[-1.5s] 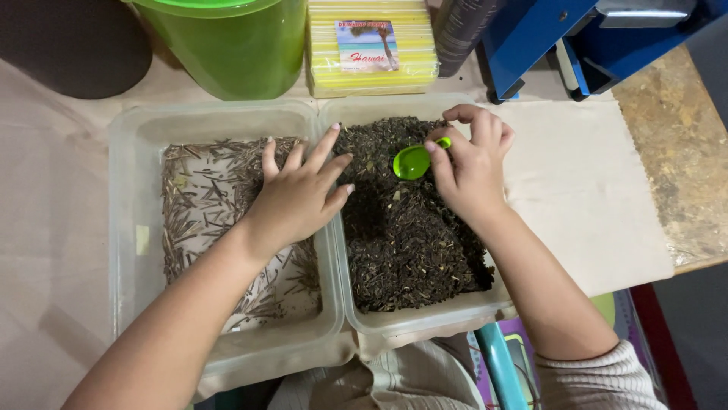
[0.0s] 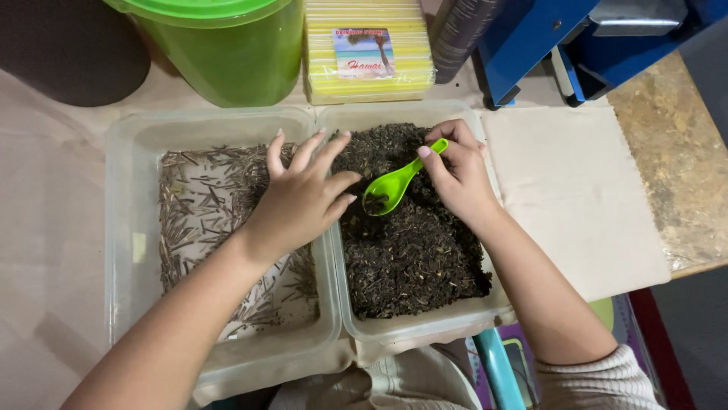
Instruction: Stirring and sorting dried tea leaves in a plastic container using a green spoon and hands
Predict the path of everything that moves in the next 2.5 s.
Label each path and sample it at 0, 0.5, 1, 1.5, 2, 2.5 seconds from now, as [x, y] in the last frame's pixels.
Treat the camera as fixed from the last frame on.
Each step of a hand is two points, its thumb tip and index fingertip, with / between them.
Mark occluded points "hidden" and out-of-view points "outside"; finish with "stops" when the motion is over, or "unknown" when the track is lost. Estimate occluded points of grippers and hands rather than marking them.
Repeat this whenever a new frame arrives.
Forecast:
left hand: [349, 196]/[351, 183] [358, 205]/[349, 204] [335, 186]/[332, 185] [267, 176]/[276, 166] [366, 213]/[374, 201] [366, 220]/[372, 220]

